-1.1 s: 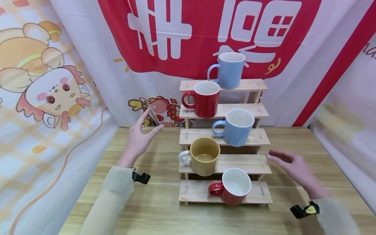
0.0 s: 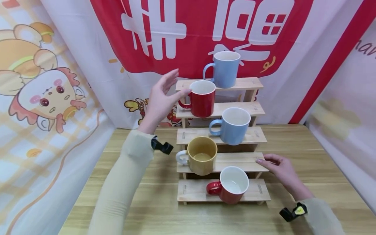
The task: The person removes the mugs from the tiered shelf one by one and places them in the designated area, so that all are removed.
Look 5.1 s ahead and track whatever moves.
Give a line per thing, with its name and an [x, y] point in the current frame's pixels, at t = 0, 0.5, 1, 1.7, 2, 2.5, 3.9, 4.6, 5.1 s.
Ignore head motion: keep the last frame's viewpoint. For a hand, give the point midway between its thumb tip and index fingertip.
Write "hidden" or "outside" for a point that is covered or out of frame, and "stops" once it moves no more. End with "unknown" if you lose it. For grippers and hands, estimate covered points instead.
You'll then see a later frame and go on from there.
light blue mug: [226, 69] [226, 69] [226, 70] [225, 69] [216, 65] [189, 64] [154, 111] [158, 132] [159, 135]
left hand: [181, 79] [201, 62] [209, 65] [209, 67] [201, 63] [174, 64] [140, 116] [148, 136] [151, 138]

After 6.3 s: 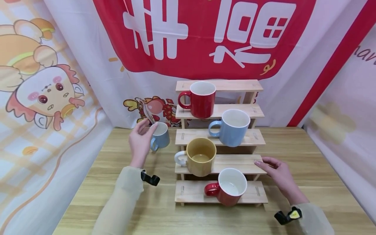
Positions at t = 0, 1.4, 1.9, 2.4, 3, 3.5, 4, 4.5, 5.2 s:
red mug: [203, 100] [202, 100] [201, 99] [183, 101] [149, 103] [130, 112] [129, 120] [131, 129] [140, 133]
left hand: [149, 121] [186, 92] [184, 94] [166, 97] [131, 103] [113, 114] [114, 123] [118, 132] [130, 135]

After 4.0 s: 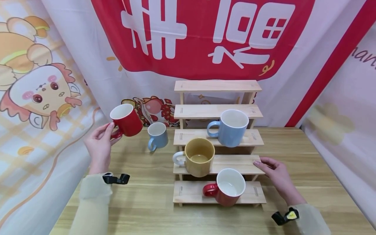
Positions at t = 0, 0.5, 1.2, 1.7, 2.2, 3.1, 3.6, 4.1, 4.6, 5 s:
red mug: [126, 120] [129, 130] [138, 134] [138, 134] stops
left hand: [111, 123] [115, 132] [128, 135] [129, 136] [131, 139] [122, 123] [152, 118] [178, 121] [201, 120] [210, 125]

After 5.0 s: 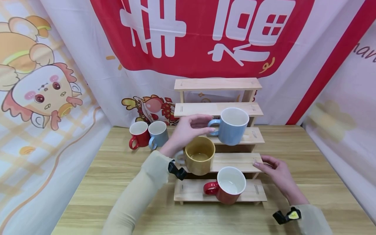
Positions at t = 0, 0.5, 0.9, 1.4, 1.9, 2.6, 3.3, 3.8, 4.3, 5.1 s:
light blue mug: [233, 126] [233, 126] [233, 126] [229, 126] [229, 126] [212, 116] [176, 108] [146, 113] [128, 120] [112, 120]
left hand: [210, 123] [211, 123] [210, 123] [208, 123] [207, 123] [191, 115] [156, 112] [128, 121] [111, 129] [101, 128]

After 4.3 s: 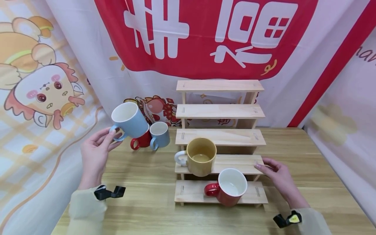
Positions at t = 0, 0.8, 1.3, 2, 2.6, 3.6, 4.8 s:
light blue mug: [130, 120] [114, 120] [117, 131] [120, 136] stops
left hand: [113, 129] [102, 128] [107, 138] [113, 143] [120, 130] [177, 156] [179, 154]

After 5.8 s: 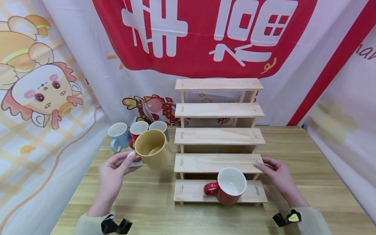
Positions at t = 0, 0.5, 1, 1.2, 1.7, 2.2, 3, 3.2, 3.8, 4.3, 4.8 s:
yellow mug with white handle: [153, 149] [128, 148] [116, 153] [115, 156] [116, 158] stops
left hand: [133, 153] [109, 156] [100, 161] [100, 163] [102, 165] [104, 166] [104, 153] [115, 148] [171, 158] [200, 179] [210, 189]

